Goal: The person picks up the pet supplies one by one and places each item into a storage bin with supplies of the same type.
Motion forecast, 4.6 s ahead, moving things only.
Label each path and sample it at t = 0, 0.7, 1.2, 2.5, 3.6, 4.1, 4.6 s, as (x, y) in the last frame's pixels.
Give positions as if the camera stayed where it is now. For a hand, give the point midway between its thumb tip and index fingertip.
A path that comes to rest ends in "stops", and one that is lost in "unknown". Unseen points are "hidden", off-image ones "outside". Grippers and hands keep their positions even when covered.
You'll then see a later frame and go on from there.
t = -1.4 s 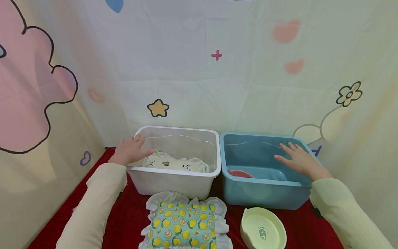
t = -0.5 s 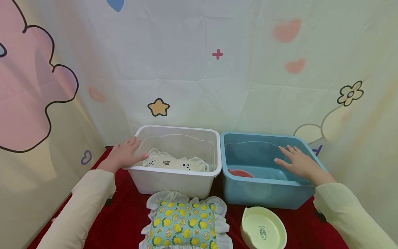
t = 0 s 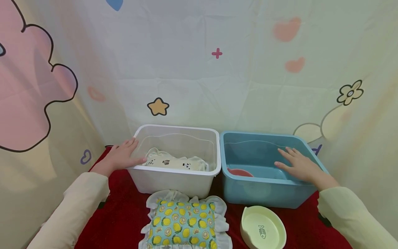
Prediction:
left hand: (148, 147) (145, 150) (144, 152) (142, 153) unknown
right hand: (274, 156) (273, 158) (272, 160) (267, 173) (264, 180) stops

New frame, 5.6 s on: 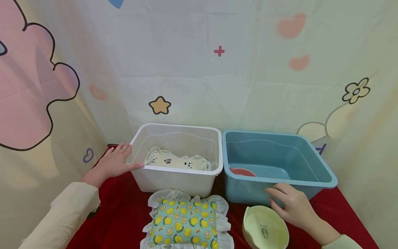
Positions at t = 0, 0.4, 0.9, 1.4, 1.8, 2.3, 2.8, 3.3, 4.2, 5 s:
right hand: (264, 191) (261, 196) (262, 202) (262, 203) (262, 205) (263, 206) (264, 206) (266, 207) (266, 210) (267, 212)

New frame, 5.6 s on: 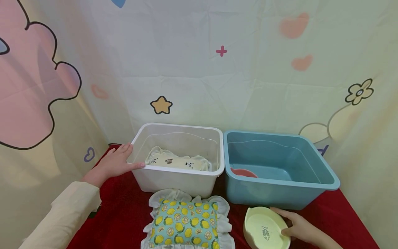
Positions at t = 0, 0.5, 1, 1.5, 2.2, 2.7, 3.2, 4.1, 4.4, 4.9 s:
right hand: (271, 214) (273, 215) (275, 215) (275, 215) (275, 212) (275, 210) (276, 209) (275, 207) stops

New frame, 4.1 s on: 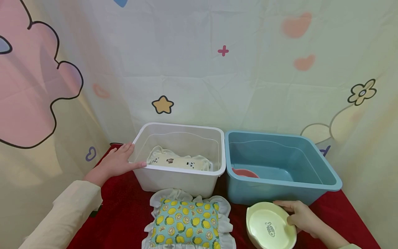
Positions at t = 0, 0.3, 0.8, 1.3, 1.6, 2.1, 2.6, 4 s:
pale green pet bowl with fish print: (271, 226) (272, 226) (273, 225) (274, 223) (275, 222) (276, 219) (276, 219) (278, 213)
right hand: (276, 208) (277, 207) (276, 206) (275, 202) (274, 200) (274, 195) (275, 194) (276, 185)

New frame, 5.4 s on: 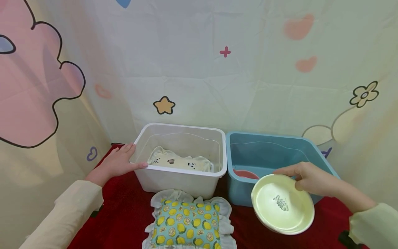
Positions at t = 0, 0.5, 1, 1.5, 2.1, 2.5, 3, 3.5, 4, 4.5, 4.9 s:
pale green pet bowl with fish print: (282, 204) (282, 199) (284, 188) (284, 182) (283, 176) (282, 171) (281, 168) (279, 164) (277, 160) (276, 157) (277, 155)
right hand: (279, 174) (279, 170) (281, 162) (282, 157) (282, 153) (282, 149) (281, 147) (280, 144) (278, 141) (277, 138) (277, 138)

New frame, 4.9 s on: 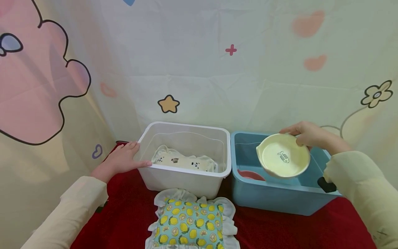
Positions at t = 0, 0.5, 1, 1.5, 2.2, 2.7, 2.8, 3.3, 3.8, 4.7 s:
right hand: (284, 138) (284, 138) (286, 137) (289, 136) (291, 137) (290, 139) (290, 139) (291, 141) (293, 144) (293, 145)

